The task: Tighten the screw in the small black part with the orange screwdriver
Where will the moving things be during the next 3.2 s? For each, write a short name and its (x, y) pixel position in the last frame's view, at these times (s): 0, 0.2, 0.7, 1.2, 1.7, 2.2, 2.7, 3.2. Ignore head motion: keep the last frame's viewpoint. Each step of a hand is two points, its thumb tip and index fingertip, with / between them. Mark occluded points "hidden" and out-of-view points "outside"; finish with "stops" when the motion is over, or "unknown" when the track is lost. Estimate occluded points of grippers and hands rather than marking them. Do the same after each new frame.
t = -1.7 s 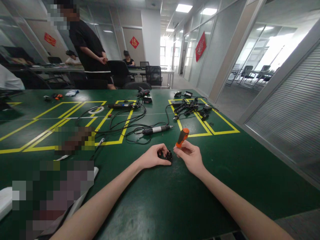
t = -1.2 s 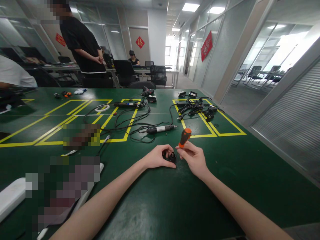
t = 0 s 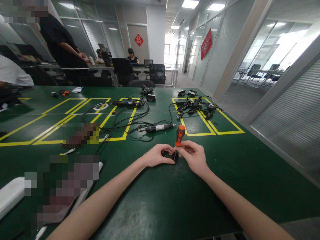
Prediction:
left hand: (175, 164)/(176, 155) (175, 164)/(175, 157) (177, 167)/(176, 161) (175, 166)/(178, 158) (175, 165)/(177, 159) (176, 165)/(175, 159) (176, 165)/(175, 154) (174, 134)/(181, 117)

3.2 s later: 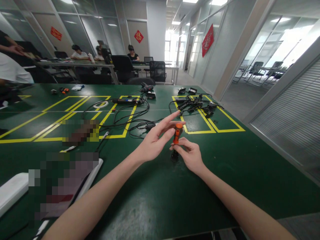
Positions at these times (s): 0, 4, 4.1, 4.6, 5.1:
left hand: (174, 131)/(181, 114) (172, 134)/(186, 116) (173, 134)/(187, 118) (176, 134)/(188, 120) (177, 133)/(188, 122)

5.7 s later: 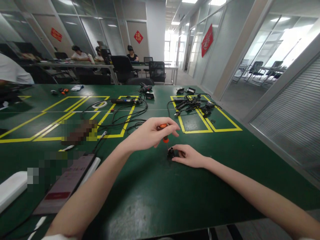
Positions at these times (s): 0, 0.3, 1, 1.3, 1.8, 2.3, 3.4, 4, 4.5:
orange and black screwdriver: (165, 136) (166, 133) (165, 132) (161, 130) (154, 126) (164, 131) (168, 133) stops
left hand: (178, 128)/(178, 132) (168, 115)/(170, 127) (166, 117)/(168, 122) (170, 122)/(170, 123) (161, 123)/(159, 117) (171, 127)/(169, 124) (176, 123)/(170, 123) (173, 123)/(175, 124) (171, 123)/(174, 125)

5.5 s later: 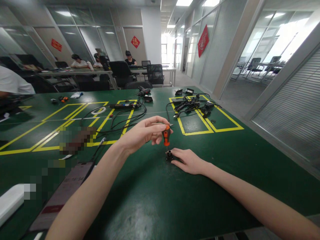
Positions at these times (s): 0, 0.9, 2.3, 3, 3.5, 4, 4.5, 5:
left hand: (168, 127)/(170, 126) (168, 126)/(166, 128) (166, 124)/(167, 128) (167, 126)/(168, 124) (169, 129)/(169, 124) (172, 138)/(173, 122) (169, 134)/(168, 127) (166, 137)/(173, 123)
right hand: (172, 162)/(166, 155) (171, 169)/(166, 154) (172, 161)/(166, 156) stops

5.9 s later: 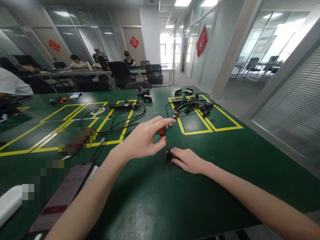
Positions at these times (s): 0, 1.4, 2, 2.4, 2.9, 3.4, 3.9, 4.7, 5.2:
left hand: (165, 138)/(176, 123) (174, 142)/(178, 129) (172, 141)/(175, 126) (169, 141)/(170, 129) (168, 142)/(174, 125) (168, 142)/(172, 128) (168, 142)/(174, 123) (168, 142)/(173, 128) (171, 141)/(174, 128)

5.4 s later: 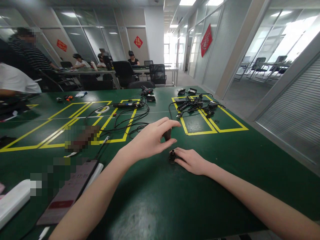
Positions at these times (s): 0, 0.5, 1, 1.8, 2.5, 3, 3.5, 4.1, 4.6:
orange and black screwdriver: (167, 137) (167, 137) (153, 145) (162, 165) (162, 164) (158, 151) (169, 140) (170, 139) (169, 136)
small black part: (173, 155) (173, 155) (173, 156) (182, 157) (179, 154) (179, 158) (177, 156) stops
left hand: (173, 140)/(180, 128) (174, 141)/(176, 129) (161, 137)/(157, 137) (177, 157)/(176, 154) (168, 161)/(167, 153) (162, 152)/(163, 147) (174, 137)/(175, 126) (176, 141)/(170, 131) (175, 135)/(170, 126)
right hand: (175, 160)/(171, 157) (175, 160)/(172, 157) (173, 162)/(172, 158) (180, 151)/(182, 160) (177, 157)/(181, 157) (179, 168)/(173, 157) (174, 165)/(174, 154) (174, 165)/(175, 154) (175, 163)/(172, 153)

